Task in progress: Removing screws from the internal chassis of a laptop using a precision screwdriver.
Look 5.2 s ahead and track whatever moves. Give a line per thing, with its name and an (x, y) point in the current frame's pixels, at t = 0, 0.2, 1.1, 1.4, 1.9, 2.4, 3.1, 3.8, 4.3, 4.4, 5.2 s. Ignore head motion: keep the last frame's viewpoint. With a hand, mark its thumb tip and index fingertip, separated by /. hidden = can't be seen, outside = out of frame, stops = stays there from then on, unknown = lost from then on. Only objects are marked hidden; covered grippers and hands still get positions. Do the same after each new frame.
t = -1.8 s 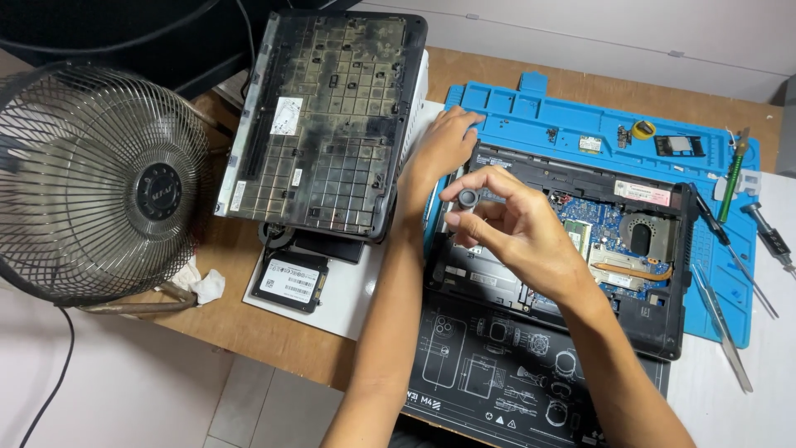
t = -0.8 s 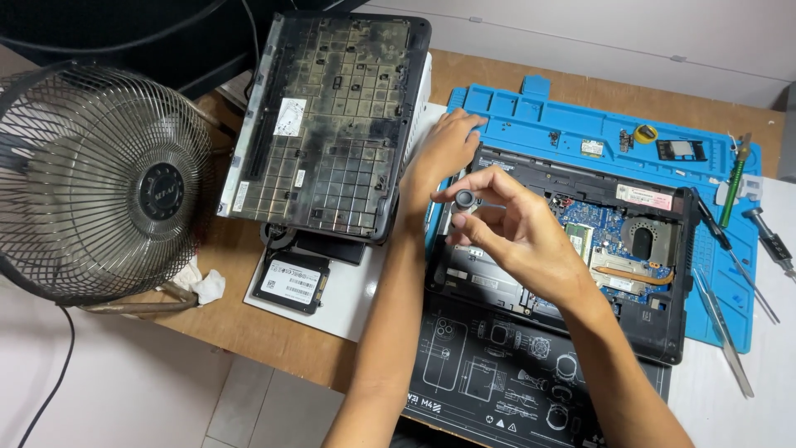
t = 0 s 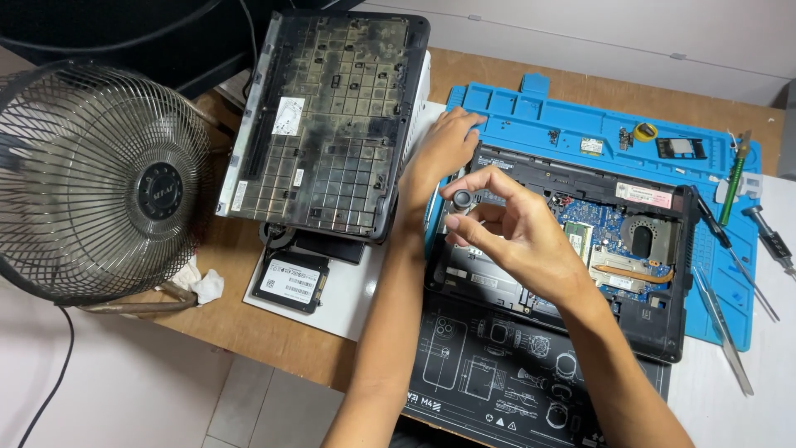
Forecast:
black and grey precision screwdriver: (460, 203) (460, 204) (454, 206) (464, 204) (465, 200) (466, 204) (467, 203) (467, 202) (505, 178) (522, 166) (578, 128)
left hand: (472, 129)/(484, 116) (472, 129)/(483, 117) (473, 129)/(485, 116) (473, 128)/(485, 116) (473, 129)/(485, 117) (473, 129)/(485, 117) (472, 129)/(484, 116) (473, 129)/(485, 117) (475, 127)/(489, 114) (477, 123)/(492, 114) (522, 146)/(531, 135)
right hand: (451, 220)/(452, 201) (452, 220)/(451, 197) (448, 223)/(442, 196) (450, 220)/(451, 200) (457, 214)/(454, 196) (452, 219)/(453, 202) (451, 221)/(456, 202) (450, 221)/(456, 198) (506, 177)/(503, 156) (533, 163)/(536, 141) (588, 129)/(604, 115)

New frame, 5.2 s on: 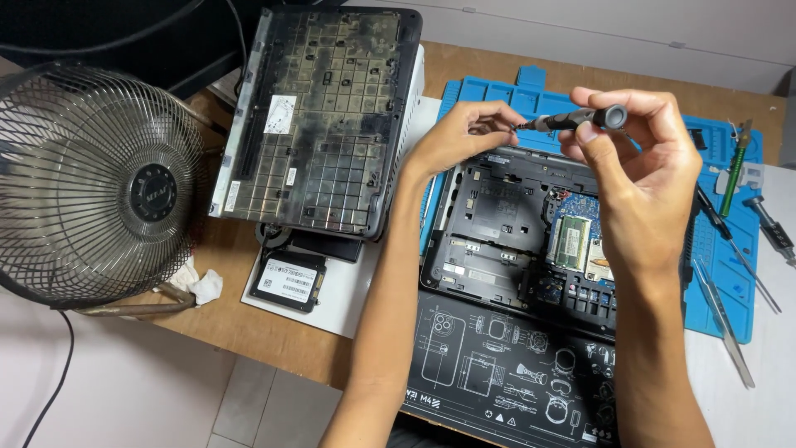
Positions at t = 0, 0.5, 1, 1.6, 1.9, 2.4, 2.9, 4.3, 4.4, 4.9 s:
black and grey precision screwdriver: (571, 121) (586, 114) (604, 112) (598, 117) (558, 153) (511, 205) (506, 212) (441, 283) stops
left hand: (517, 139)/(526, 128) (499, 120)/(501, 119) (475, 110)/(481, 110) (473, 118)/(484, 105) (475, 120)/(485, 109) (475, 120)/(485, 109) (461, 122)/(483, 118) (494, 125)/(496, 115) (499, 141)/(504, 130) (431, 294)/(449, 266)
right hand: (581, 122)/(597, 107) (598, 115)/(614, 104) (614, 113)/(630, 102) (611, 117)/(627, 106) (565, 149)/(575, 135) (501, 215)/(513, 192) (496, 225)/(508, 201) (443, 296)/(424, 284) (441, 302)/(425, 289) (434, 304)/(431, 283)

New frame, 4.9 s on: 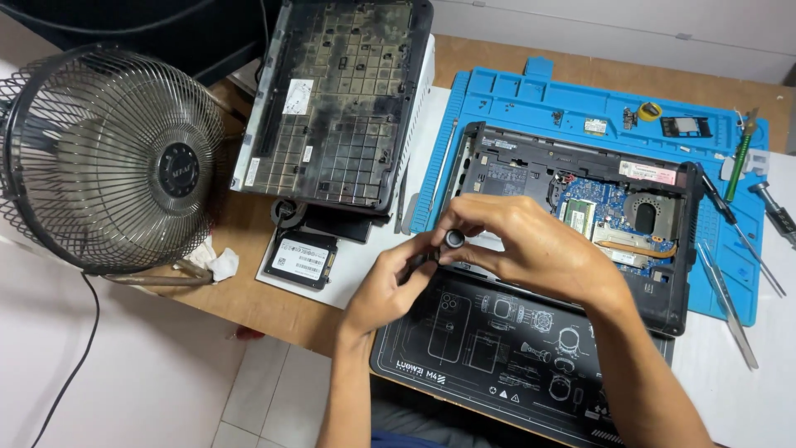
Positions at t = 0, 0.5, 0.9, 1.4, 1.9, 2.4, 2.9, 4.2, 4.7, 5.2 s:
black and grey precision screwdriver: (450, 241) (451, 243) (442, 242) (437, 244) (442, 232) stops
left hand: (439, 262)/(456, 236) (441, 257)/(453, 243) (438, 256)/(443, 249) (452, 267)/(447, 242) (446, 255)/(447, 240) (442, 255)/(440, 245) (446, 257)/(433, 250) (447, 259)/(436, 246) stops
right hand: (441, 265)/(439, 246) (450, 263)/(440, 238) (434, 261)/(442, 241) (429, 264)/(424, 247) (445, 257)/(429, 242) (438, 259)/(431, 237) (433, 262)/(441, 239) (429, 257)/(440, 238) stops

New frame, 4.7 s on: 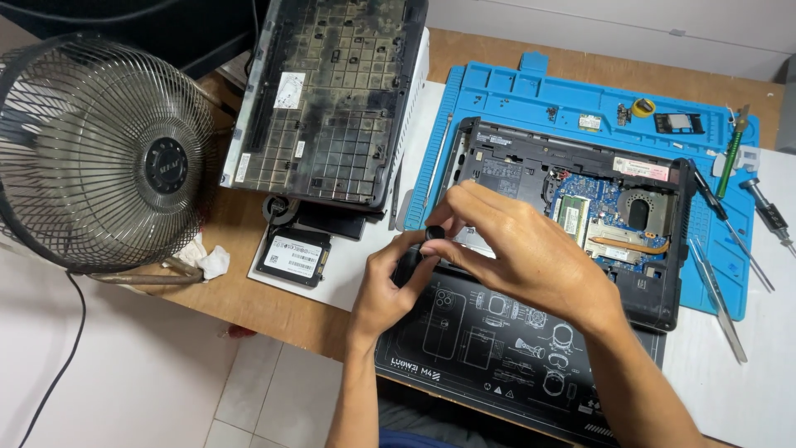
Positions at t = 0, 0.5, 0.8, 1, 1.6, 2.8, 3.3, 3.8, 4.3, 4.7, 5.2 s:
black and grey precision screwdriver: (433, 236) (435, 236) (434, 238) (433, 234) (435, 236) (429, 234) (435, 226) (444, 223) (504, 190) (639, 135) (654, 134)
left hand: (435, 258)/(441, 242) (434, 253)/(436, 244) (438, 258)/(438, 245) (439, 255)/(432, 252) (442, 258)/(429, 247) (433, 255)/(430, 249) (437, 264)/(426, 244) (433, 256)/(426, 256) (468, 237)/(464, 231) (490, 161)/(487, 165) (487, 91)/(491, 92)
right hand: (425, 252)/(439, 236) (428, 250)/(445, 235) (424, 253)/(445, 237) (423, 252)/(439, 230) (425, 257)/(426, 240) (430, 258)/(425, 241) (437, 250)/(424, 228) (441, 245)/(427, 223) (501, 211)/(497, 175) (626, 150)/(651, 111) (640, 150)/(666, 108)

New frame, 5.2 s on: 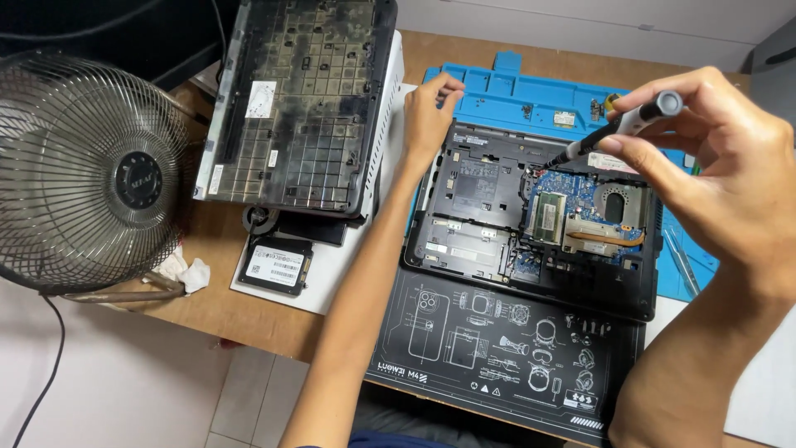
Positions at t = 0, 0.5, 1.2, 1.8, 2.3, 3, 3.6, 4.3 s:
black and grey precision screwdriver: (614, 129) (604, 121) (631, 120) (620, 123) (600, 114) (687, 171) (721, 199) (738, 151)
left hand: (462, 91)/(466, 92) (462, 89)/(467, 96) (451, 83)/(463, 91) (451, 89)/(458, 105) (458, 95)/(462, 113) (464, 100)/(465, 118) (466, 97)/(468, 109) (469, 92)/(473, 101)
right hand: (603, 146)/(625, 104) (592, 134)/(609, 101) (614, 134)/(641, 98) (607, 131)/(621, 104) (618, 94)/(618, 89) (664, 170)/(707, 151) (697, 197)/(739, 186) (717, 149)/(740, 144)

